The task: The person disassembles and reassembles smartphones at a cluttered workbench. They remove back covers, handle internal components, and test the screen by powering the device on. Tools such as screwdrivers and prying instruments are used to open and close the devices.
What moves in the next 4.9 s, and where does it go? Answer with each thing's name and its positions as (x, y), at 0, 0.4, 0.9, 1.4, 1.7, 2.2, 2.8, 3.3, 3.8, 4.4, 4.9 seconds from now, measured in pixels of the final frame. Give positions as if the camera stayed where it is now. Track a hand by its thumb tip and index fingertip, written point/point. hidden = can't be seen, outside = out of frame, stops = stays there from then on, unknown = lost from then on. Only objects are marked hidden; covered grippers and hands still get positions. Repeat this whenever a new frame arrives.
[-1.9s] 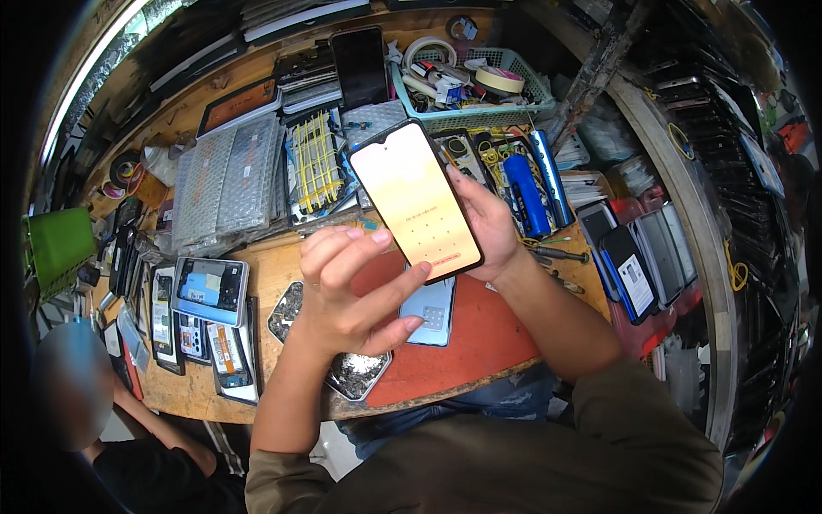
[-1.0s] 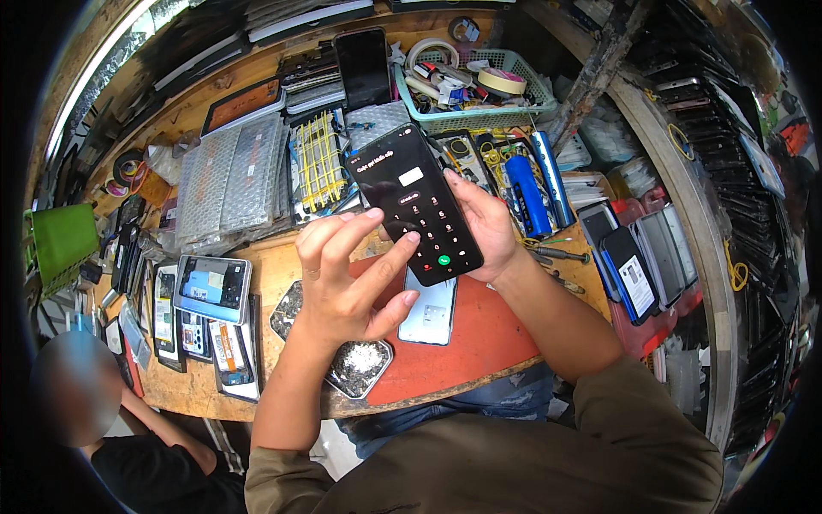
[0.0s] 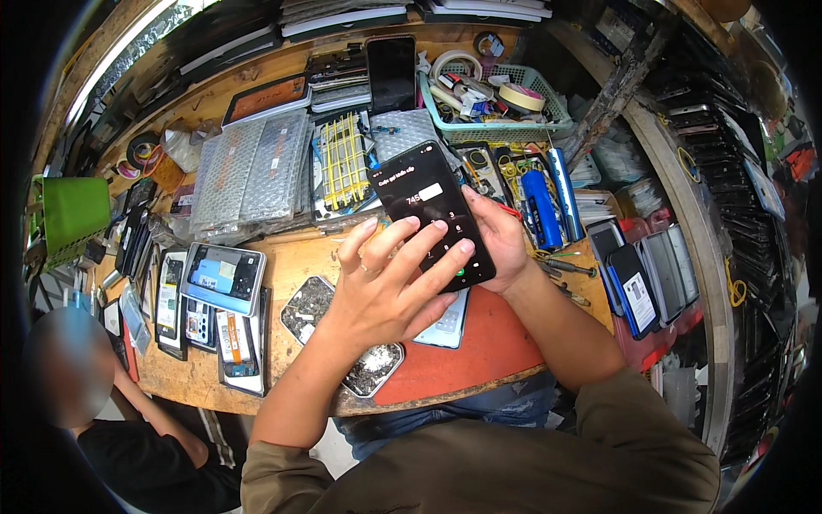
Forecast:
black smartphone with exposed back: (432, 215) (436, 211) (452, 312) (458, 317) (457, 320) (430, 375) (439, 386) (442, 379) (445, 379) (448, 380) (463, 392)
metal tray of screws: (342, 338) (342, 338) (341, 329) (326, 325) (313, 332) (313, 339) stops
brass-tipped screwdriver: hidden hidden hidden hidden hidden (472, 365) hidden hidden hidden hidden (484, 346)
left hand: (447, 296)/(463, 253) (327, 243)/(305, 215) (334, 368)/(324, 377) (302, 360)/(294, 354) (288, 364)/(280, 359) (396, 364)/(397, 341) (410, 380)/(415, 357) (410, 379)/(415, 360) (414, 380)/(420, 361) (413, 373)/(423, 348) (386, 359)/(412, 335)
right hand: (466, 187)/(413, 187) (456, 188)/(406, 195) (456, 345)/(475, 279) (463, 350)/(487, 293) (464, 352)/(486, 297) (442, 399)/(447, 356) (445, 385)/(454, 373) (445, 386)/(457, 376) (445, 384)/(462, 374) (440, 377)/(461, 370) (453, 361)/(459, 366)

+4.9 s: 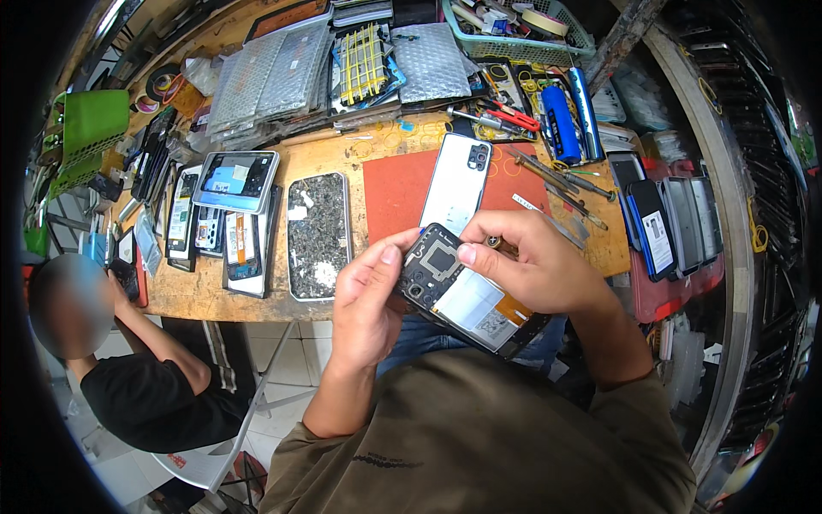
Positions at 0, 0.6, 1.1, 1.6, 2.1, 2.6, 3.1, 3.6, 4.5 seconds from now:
black smartphone with exposed back: (467, 293) (455, 292) (457, 290) (450, 267) (455, 273) (454, 267) (476, 218) (545, 203) (531, 223)
brass-tipped screwdriver: (493, 243) (497, 241) (493, 237) (492, 227) hidden hidden hidden hidden (604, 220)
left hand: (388, 247)/(419, 228) (404, 249)/(414, 220) (407, 248)/(416, 218) (416, 268)/(427, 234) (416, 267)/(428, 232) (418, 265)/(430, 235) (441, 233)/(450, 206) (477, 291)/(488, 266) (516, 316)/(514, 243)
right hand: (459, 255)/(466, 264) (472, 259)/(451, 259) (453, 249)/(460, 259) (448, 249)/(453, 241) (442, 261)/(443, 240) (438, 260)/(444, 238) (474, 258)/(485, 187) (595, 188)/(523, 173) (583, 207)/(538, 179)

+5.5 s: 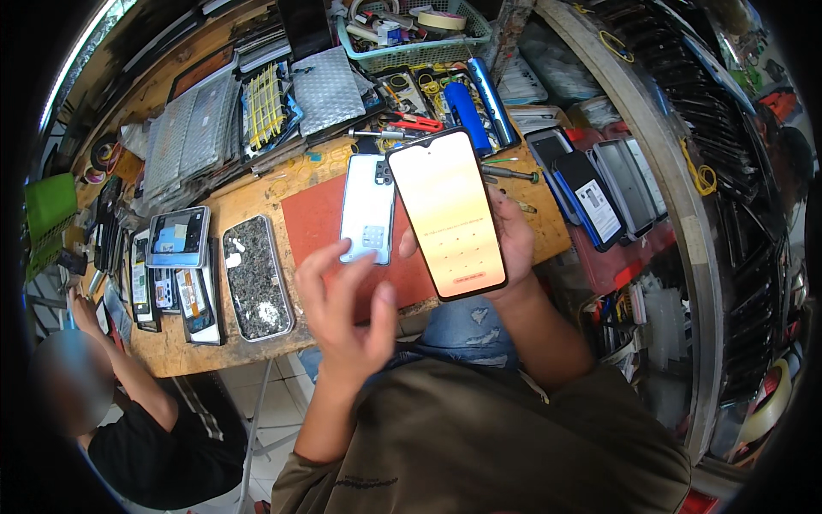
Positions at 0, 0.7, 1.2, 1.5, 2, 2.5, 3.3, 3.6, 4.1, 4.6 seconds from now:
black smartphone with exposed back: (448, 215) (450, 203) (446, 206) (454, 205) (453, 211) (363, 245) (368, 251) stops
light blue phone back cover: (369, 208) (369, 208) (369, 208) (370, 217) (244, 234) (193, 296) (414, 178) (417, 198) (424, 202) (398, 214)
metal tray of screws: (257, 278) (257, 278) (257, 278) (257, 278) (257, 278) (257, 278) (257, 276) (219, 302) hidden hidden
left hand: (402, 293)/(373, 250) (438, 305)/(441, 271) (446, 315)/(437, 270) (379, 251)/(340, 209) (244, 270)/(252, 254) (202, 327)/(199, 312) (299, 312)/(230, 279) (263, 340)/(181, 315) (92, 227)/(73, 245) (109, 180)/(97, 189)
right hand: (495, 184)/(424, 181) (495, 176)/(428, 167) (489, 179)/(424, 177) (497, 179)/(429, 178) (496, 185)/(431, 194) (372, 268)/(375, 216) (464, 193)/(458, 195) (466, 213)/(463, 211) (477, 218)/(478, 212) (455, 235)/(459, 236)

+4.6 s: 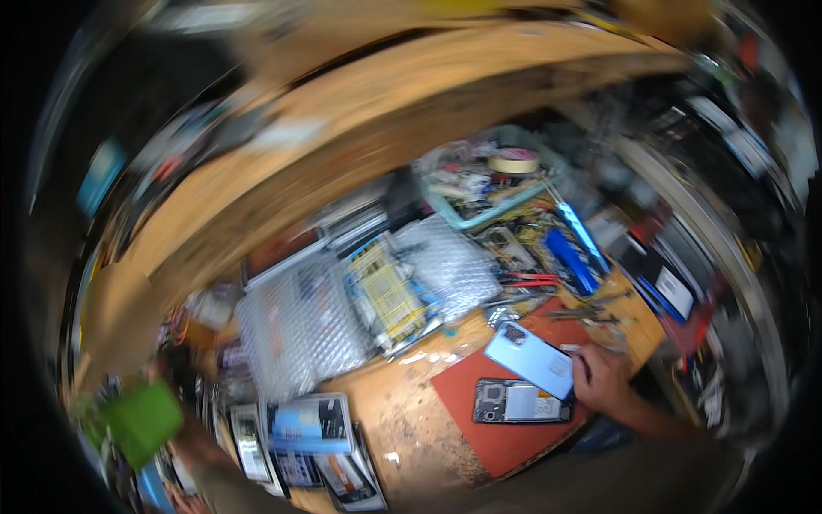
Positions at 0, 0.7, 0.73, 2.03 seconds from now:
light blue phone back cover: (529, 360) (508, 348) stops
left hand: (165, 330)/(151, 336) (147, 357)/(148, 371) (146, 363)/(149, 377) (509, 459)/(506, 460)
right hand: (575, 360)/(579, 359) (541, 321)/(543, 316) (536, 300)/(539, 298) (557, 450)/(537, 434)

